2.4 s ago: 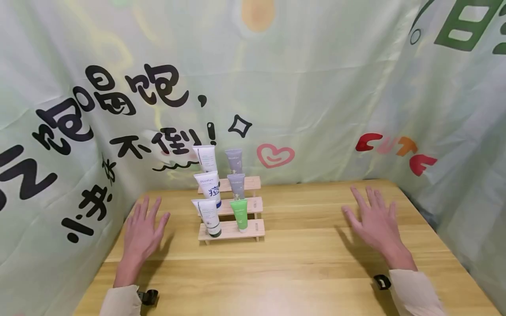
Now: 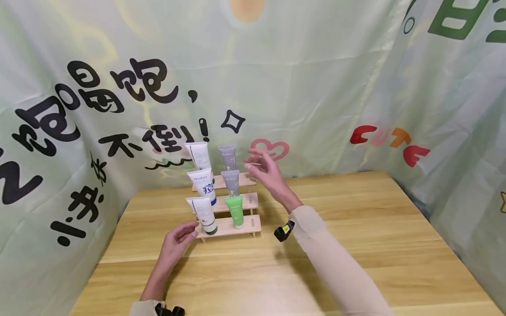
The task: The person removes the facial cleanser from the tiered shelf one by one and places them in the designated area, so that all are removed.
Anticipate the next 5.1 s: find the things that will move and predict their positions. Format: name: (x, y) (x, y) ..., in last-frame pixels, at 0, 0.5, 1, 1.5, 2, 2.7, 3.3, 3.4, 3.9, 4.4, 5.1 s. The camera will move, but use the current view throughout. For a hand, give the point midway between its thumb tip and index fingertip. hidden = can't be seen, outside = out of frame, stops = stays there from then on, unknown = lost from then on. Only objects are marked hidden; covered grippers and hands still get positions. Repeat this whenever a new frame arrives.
gray cleanser tube with white cap: (229, 159) (229, 159) (228, 158) (230, 158) (245, 160) (262, 176) (276, 181) (278, 181) (277, 190) (273, 198) (272, 201)
right hand: (252, 157) (240, 159) (236, 158) (239, 157) (253, 153) (270, 168) (285, 176) (287, 178) (285, 187) (278, 194) (277, 197)

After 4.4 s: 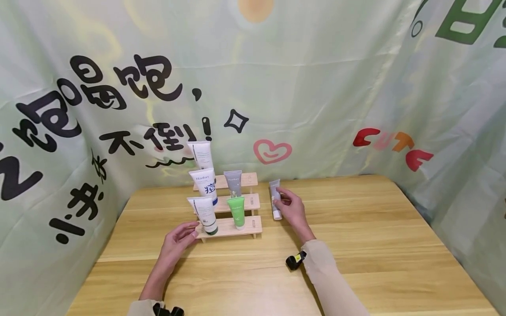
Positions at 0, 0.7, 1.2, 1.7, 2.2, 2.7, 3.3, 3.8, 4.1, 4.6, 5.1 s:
right hand: (280, 195) (279, 198) (281, 199) (287, 188) (281, 180) (261, 164) (233, 147) (218, 143) (212, 146) (209, 150) (209, 153)

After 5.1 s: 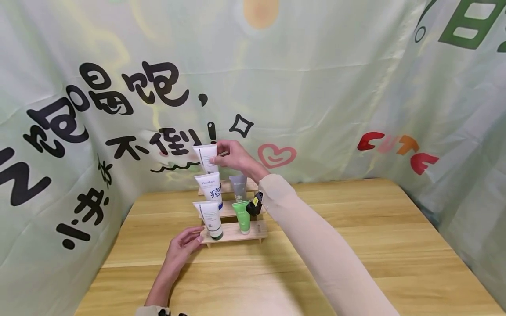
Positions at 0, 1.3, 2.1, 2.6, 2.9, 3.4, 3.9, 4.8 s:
white cleanser tube with dark green cap: (209, 162) (270, 152) (291, 194) (301, 209) (306, 207) (306, 207) (301, 205) (300, 206)
right hand: (215, 157) (277, 133) (291, 176) (302, 193) (309, 192) (310, 197) (304, 199) (307, 201)

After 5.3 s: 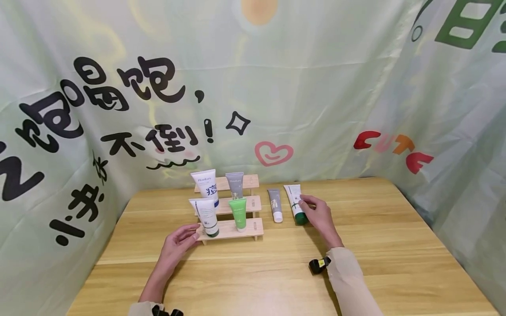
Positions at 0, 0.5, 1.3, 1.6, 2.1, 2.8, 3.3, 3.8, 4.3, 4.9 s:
gray cleanser tube with white cap: (235, 185) (235, 185) (235, 185) (235, 185) (235, 185) (261, 183) (283, 194) (293, 197) (310, 193) (319, 199)
right hand: (306, 199) (306, 192) (264, 183) (250, 181) (242, 185) (269, 175) (289, 186) (300, 190) (319, 187) (325, 194)

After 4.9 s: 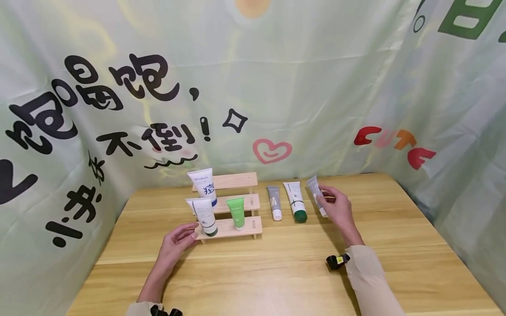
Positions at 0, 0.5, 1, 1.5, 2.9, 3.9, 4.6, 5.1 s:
right hand: (324, 191) (323, 194) (325, 197) (326, 197) (295, 191) (243, 182) (217, 174) (211, 180)

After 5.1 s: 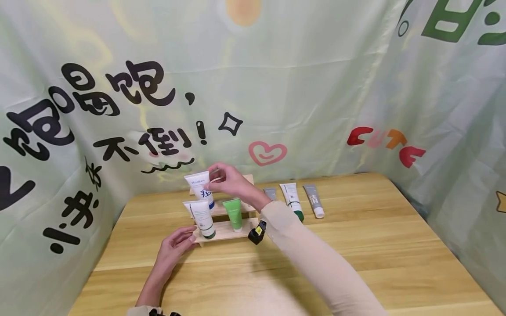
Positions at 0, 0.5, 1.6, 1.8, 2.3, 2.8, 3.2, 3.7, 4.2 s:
white cleanser tube with blue label: (202, 188) (202, 189) (223, 174) (228, 173) (242, 174) (255, 182) (264, 194) (273, 200) (281, 217)
right hand: (208, 182) (208, 186) (229, 165) (234, 162) (246, 160) (259, 166) (268, 181) (277, 186) (284, 202)

